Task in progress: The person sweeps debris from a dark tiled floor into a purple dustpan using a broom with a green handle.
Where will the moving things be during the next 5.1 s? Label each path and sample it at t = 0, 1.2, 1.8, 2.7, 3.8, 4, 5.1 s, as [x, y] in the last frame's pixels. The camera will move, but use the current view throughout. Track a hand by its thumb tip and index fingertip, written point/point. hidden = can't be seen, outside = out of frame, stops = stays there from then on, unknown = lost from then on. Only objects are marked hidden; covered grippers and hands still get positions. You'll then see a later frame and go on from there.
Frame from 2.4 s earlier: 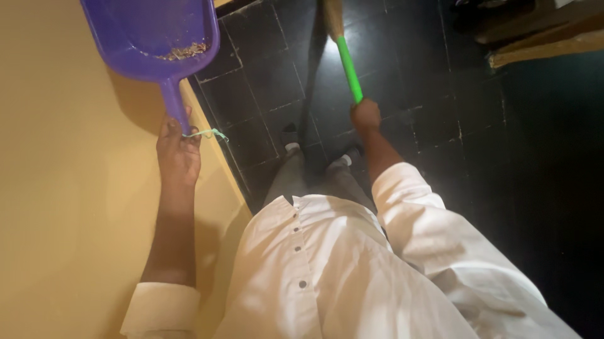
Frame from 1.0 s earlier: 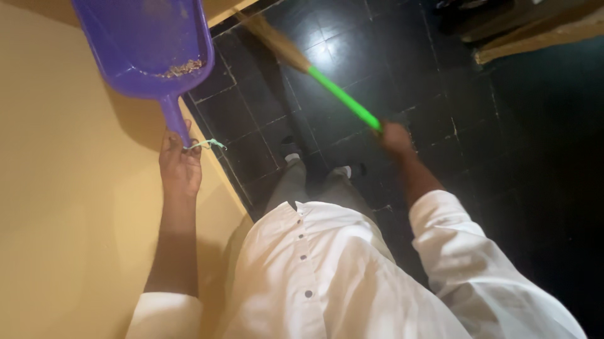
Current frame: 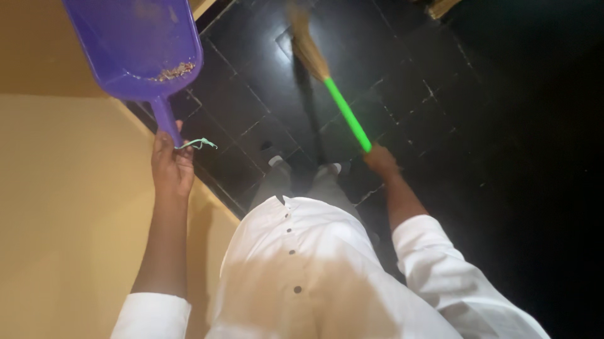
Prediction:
purple dustpan: [142, 55] [295, 43] [353, 39] [390, 98] [393, 67] [389, 84] [328, 61]
broom with green handle: [331, 87] [454, 143] [434, 136] [457, 126] [512, 109] [494, 105] [449, 91]
left hand: [164, 135]/[166, 121] [289, 119]/[286, 105] [322, 113]/[321, 99] [384, 154]/[369, 136] [385, 132]/[374, 118] [389, 147]/[372, 134] [340, 136]/[328, 124]
right hand: [365, 151]/[372, 149] [443, 176]/[449, 182] [436, 185]/[441, 189] [464, 162]/[468, 163] [501, 145]/[507, 146] [489, 133]/[489, 133] [458, 125]/[461, 123]

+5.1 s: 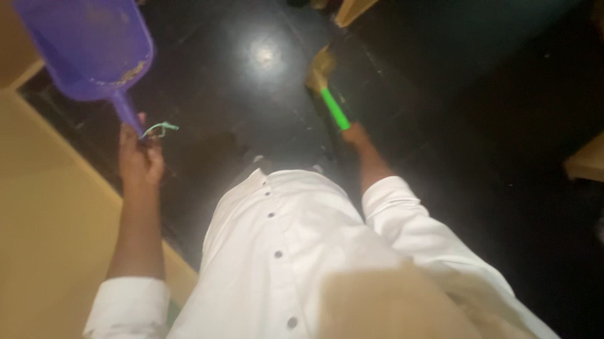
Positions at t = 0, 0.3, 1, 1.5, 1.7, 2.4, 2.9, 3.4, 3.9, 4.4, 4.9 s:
purple dustpan: [94, 55] [60, 45] [6, 37] outside outside outside outside outside outside outside outside
broom with green handle: [327, 95] [328, 71] [273, 42] [240, 46] [210, 36] [172, 56] [195, 64] [148, 54] [171, 60] [129, 62] [87, 94]
left hand: [123, 128]/[129, 117] [96, 118]/[102, 108] [53, 114]/[57, 103] [39, 109]/[48, 100] [19, 109]/[28, 101] outside outside outside outside outside outside
right hand: [338, 129]/[345, 128] [341, 112]/[343, 112] [297, 84]/[302, 79] [262, 77]/[267, 73] [251, 73]/[254, 64] [215, 88]/[219, 80] [213, 94]/[221, 93] [198, 78]/[199, 71] [192, 84]/[199, 84] [160, 103]/[164, 95] [129, 118]/[132, 111]

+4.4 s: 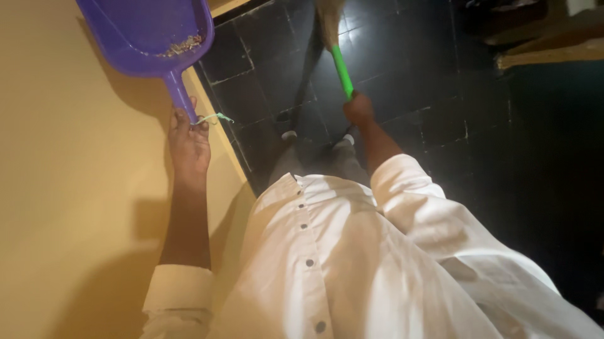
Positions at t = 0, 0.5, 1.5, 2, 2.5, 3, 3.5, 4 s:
purple dustpan: [151, 36] [137, 44] [128, 55] [121, 61] [132, 43] [131, 57] [150, 20] [223, 11]
broom with green handle: [336, 52] [278, 67] [284, 58] [273, 62] [345, 48] [279, 63] [372, 66] [356, 90]
left hand: [179, 111]/[181, 98] [162, 117]/[164, 104] [158, 124]/[161, 112] [154, 131]/[158, 119] [158, 114]/[162, 102] [160, 128]/[162, 116] [175, 103]/[178, 90] [221, 108]/[225, 96]
right hand: [348, 104]/[350, 95] [312, 108]/[312, 98] [344, 91]/[337, 73] [319, 94]/[316, 83] [384, 111]/[389, 94] [314, 108]/[313, 98] [407, 140]/[414, 121] [376, 138]/[378, 130]

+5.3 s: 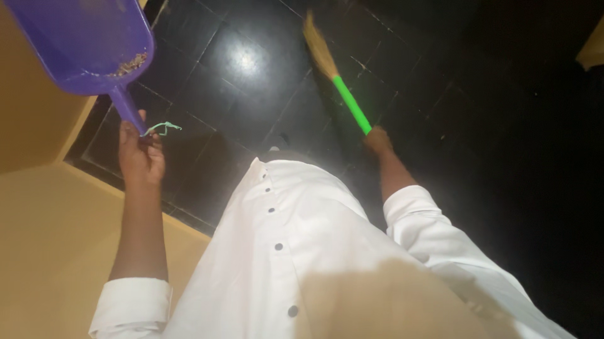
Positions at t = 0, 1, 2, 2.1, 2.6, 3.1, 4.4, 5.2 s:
purple dustpan: [94, 49] [207, 95] [182, 80] [175, 72] [152, 62] [171, 76] [74, 85] [79, 88]
broom with green handle: [340, 84] [396, 102] [347, 86] [339, 82] [369, 65] [321, 36] [267, 14] outside
left hand: [125, 125]/[126, 113] [239, 151]/[231, 139] [210, 137]/[203, 125] [203, 132]/[196, 121] [187, 121]/[182, 111] [209, 130]/[202, 121] [127, 137]/[124, 130] [140, 136]/[137, 131]
right hand: [362, 137]/[372, 130] [408, 133]/[418, 130] [367, 115]/[379, 115] [366, 113]/[377, 112] [380, 96]/[394, 93] [358, 71]/[367, 71] [316, 37]/[329, 32] [297, 16]/[307, 13]

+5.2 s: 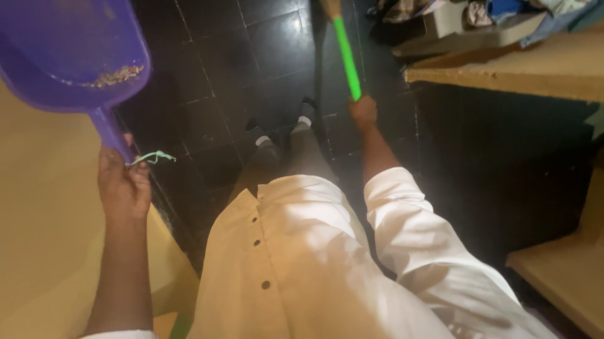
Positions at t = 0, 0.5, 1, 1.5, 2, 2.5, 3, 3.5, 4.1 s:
purple dustpan: [75, 61] [76, 55] [57, 113] [36, 119] [33, 152] outside outside outside outside
broom with green handle: [340, 30] [324, 16] [330, 15] [281, 10] [246, 47] [254, 52] [180, 59] [204, 79] [115, 59]
left hand: [107, 150]/[111, 132] [118, 146]/[123, 131] [123, 193]/[122, 177] [110, 194]/[109, 177] [102, 220]/[104, 205] [29, 206]/[40, 188] [17, 218]/[17, 205] outside outside
right hand: [350, 96]/[360, 99] [352, 78]/[366, 75] [342, 61]/[349, 63] [319, 70]/[331, 68] [275, 89]/[283, 89] [274, 102]/[285, 103] [218, 102]/[228, 102] [226, 130]/[227, 125] [186, 120]/[194, 108]

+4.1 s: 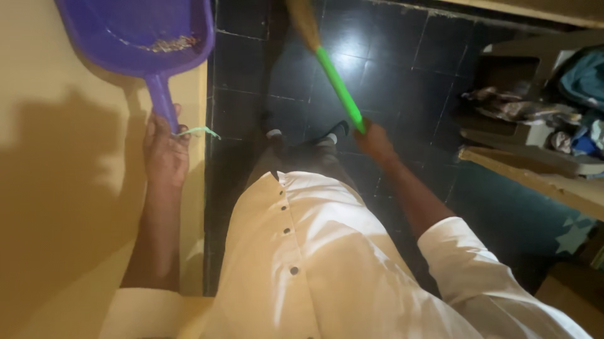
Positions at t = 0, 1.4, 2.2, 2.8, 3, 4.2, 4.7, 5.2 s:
purple dustpan: [142, 36] [170, 37] [214, 21] [276, 6] outside [335, 70] [347, 110] [372, 117]
broom with green handle: [322, 57] [359, 78] [384, 98] [373, 96] [394, 125] [424, 197] [400, 163] [412, 201]
left hand: [158, 118]/[160, 103] [183, 124]/[182, 106] [211, 110]/[215, 93] [252, 97]/[252, 82] [251, 76]/[255, 62] [297, 127]/[299, 112] [304, 168]/[309, 154] [322, 166]/[325, 151]
right hand: [354, 131]/[359, 122] [379, 143]/[384, 138] [391, 163]/[400, 156] [386, 156]/[389, 150] [390, 181]/[398, 181] [404, 222]/[402, 225] [390, 205]/[389, 206] [391, 222]/[395, 226]

